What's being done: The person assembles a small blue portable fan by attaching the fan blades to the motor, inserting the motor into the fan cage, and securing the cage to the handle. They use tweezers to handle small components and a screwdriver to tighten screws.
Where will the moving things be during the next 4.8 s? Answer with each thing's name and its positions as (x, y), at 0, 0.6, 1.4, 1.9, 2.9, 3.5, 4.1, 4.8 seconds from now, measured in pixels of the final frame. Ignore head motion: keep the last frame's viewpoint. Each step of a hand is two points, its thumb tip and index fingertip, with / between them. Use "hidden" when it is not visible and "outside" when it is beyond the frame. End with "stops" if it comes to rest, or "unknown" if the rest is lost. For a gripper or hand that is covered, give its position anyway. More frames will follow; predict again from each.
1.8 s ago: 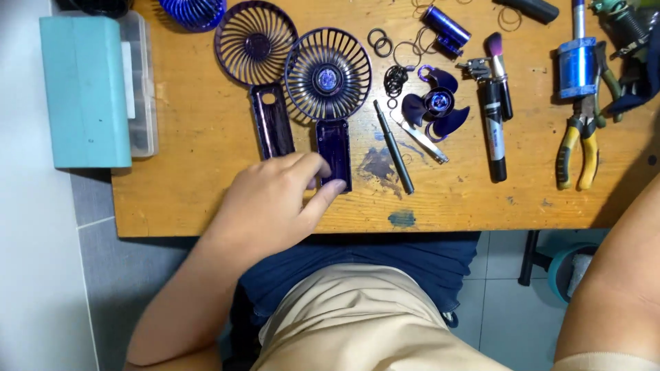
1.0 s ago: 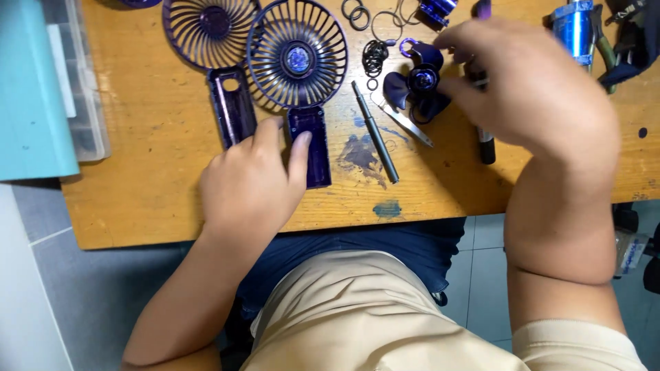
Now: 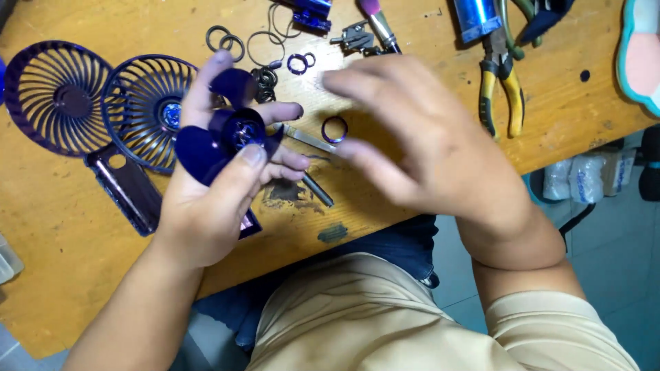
dark blue three-blade fan propeller: (237, 131) (220, 138) (255, 143) (250, 152) (243, 179) (245, 180) (200, 156) (227, 137)
metal tweezers: (312, 141) (382, 116) (338, 149) (329, 170) (340, 190) (333, 191) (392, 186) (350, 43)
small round blue motor: (245, 133) (225, 140) (260, 143) (257, 152) hidden (259, 182) (324, 173) (309, 103)
left hand: (260, 147)/(220, 60) (119, 138)/(204, 43) (195, 124)/(273, 88) (205, 144)/(274, 99) (241, 155)/(283, 132) (229, 146)/(287, 129) (174, 127)/(238, 95) (207, 112)/(225, 83)
right hand: (331, 149)/(325, 85) (349, 113)/(346, 71) (292, 159)/(311, 126) (278, 169)/(290, 154) (282, 184)/(302, 179) (284, 183)/(302, 178) (368, 184)/(385, 173) (314, 64)/(328, 61)

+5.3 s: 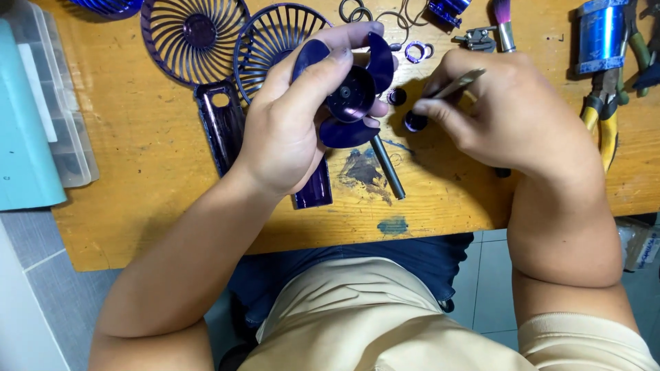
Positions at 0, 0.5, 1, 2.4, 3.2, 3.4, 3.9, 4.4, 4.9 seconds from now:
dark blue three-blade fan propeller: (350, 94) (357, 99) (370, 118) (371, 116) (372, 121) (372, 120) (359, 102) (344, 91) (348, 92)
metal tweezers: (452, 89) (514, 124) (438, 141) (449, 142) (458, 132) (461, 132) (507, 102) (459, 47) (482, 38)
left hand: (344, 56)/(373, 33) (343, 55)/(384, 40) (358, 75)/(400, 61) (376, 99)/(399, 57) (381, 115)/(412, 61) (382, 114)/(412, 60) (361, 87)/(385, 49) (340, 67)/(359, 33) (330, 62)/(364, 31)
right hand: (422, 106)/(438, 99) (442, 109)/(473, 94) (386, 144)/(412, 120) (392, 137)/(419, 118) (398, 127)/(415, 121) (403, 127)/(420, 123) (452, 90)/(475, 89) (428, 57)/(447, 58) (458, 30)/(480, 30)

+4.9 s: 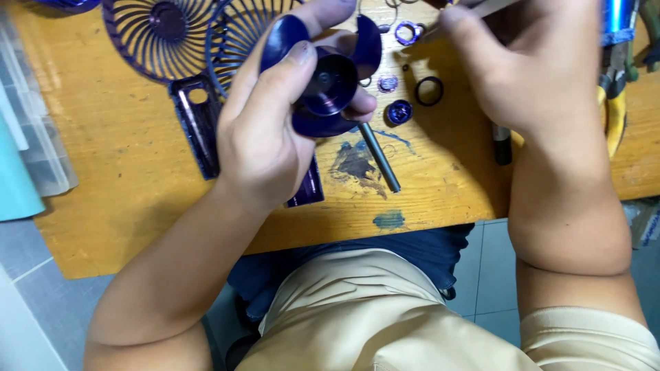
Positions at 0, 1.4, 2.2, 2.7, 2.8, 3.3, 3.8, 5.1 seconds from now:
dark blue three-blade fan propeller: (327, 82) (360, 102) (363, 105) (363, 93) (358, 92) (363, 100) (363, 106) (369, 105)
metal tweezers: (477, 12) (448, 101) (459, 103) (473, 102) (455, 126) (433, 137) (427, 147) (442, 149)
left hand: (303, 49)/(342, 11) (351, 74)/(393, 31) (355, 79)/(395, 27) (331, 55)/(381, 16) (325, 51)/(371, 16) (340, 69)/(375, 53) (349, 81)/(382, 59) (357, 88)/(392, 69)
right hand: (450, 5)/(475, 3) (392, 105)/(412, 87) (403, 104)/(415, 89) (429, 102)/(427, 85) (412, 116)/(407, 97) (391, 130)/(385, 111) (381, 134)/(380, 119) (394, 133)/(392, 117)

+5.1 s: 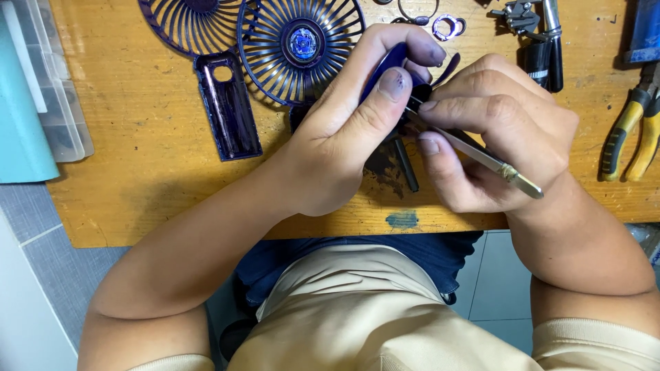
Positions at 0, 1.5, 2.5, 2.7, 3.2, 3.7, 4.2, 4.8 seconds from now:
dark blue three-blade fan propeller: (406, 96) (403, 101) (398, 97) (387, 79) (408, 91) (368, 101) (386, 133) (366, 150)
metal tweezers: (474, 150) (484, 141) (487, 164) (537, 129) (506, 32) (511, 86) (443, 80) (455, 53)
small round blue motor: hidden hidden (431, 111) (431, 111) (431, 111) (431, 111) (420, 111) (418, 93)
tiny black washer: hidden hidden hidden (437, 87) (459, 60) hidden hidden hidden
left hand: (399, 75)/(433, 60) (399, 69)/(442, 63) (396, 64)/(427, 64) (373, 39)/(412, 36) (381, 45)/(406, 43) (376, 110)/(385, 63) (385, 139)/(376, 110) unknown
right hand: (425, 129)/(424, 112) (434, 125)/(423, 113) (443, 147)/(436, 136) (484, 106)/(498, 94) (482, 46)/(487, 28) (528, 75)/(469, 26) (440, 131)/(431, 102) (409, 101)/(395, 77)

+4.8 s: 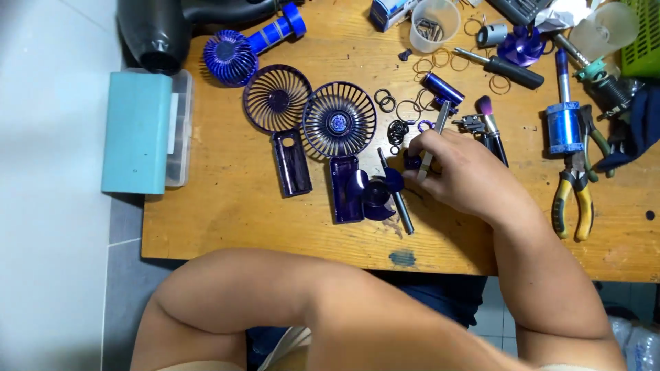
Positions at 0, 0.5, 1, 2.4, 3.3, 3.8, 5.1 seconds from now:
metal tweezers: (433, 141) (429, 140) (454, 130) (453, 154) (496, 168) (502, 169) (474, 155)
small round blue motor: (411, 162) (408, 160) (421, 148) (403, 151) (417, 155) (417, 165) (412, 155)
right hand: (406, 168)/(397, 153) (405, 176)/(406, 152) (414, 160)/(422, 137) (418, 165)/(434, 128) (418, 171)/(451, 161) (425, 175)/(465, 169) (412, 174)/(432, 157)

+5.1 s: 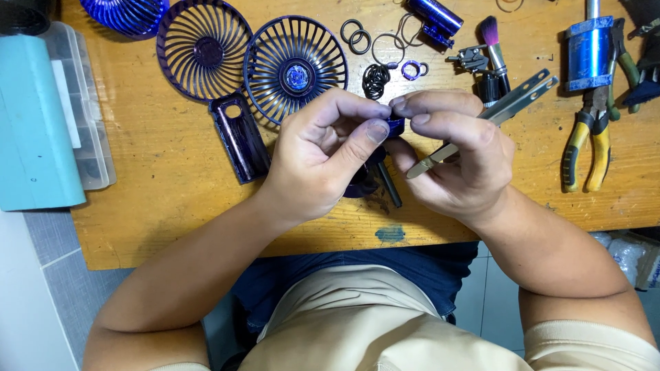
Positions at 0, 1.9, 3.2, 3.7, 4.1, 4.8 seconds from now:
metal tweezers: (483, 124) (454, 164) stops
small round blue motor: (392, 126) (369, 197) (375, 210) (376, 211) (377, 212) (384, 215)
blue metal cylinder tool with shaft: (589, 55) hidden (414, 213) (404, 217) (413, 219) (419, 228)
left hand: (381, 130)/(383, 115) (374, 206)/(375, 184) (371, 204)/(381, 184) (369, 204)/(381, 186) (371, 209)/(382, 191) (376, 209)/(386, 194)

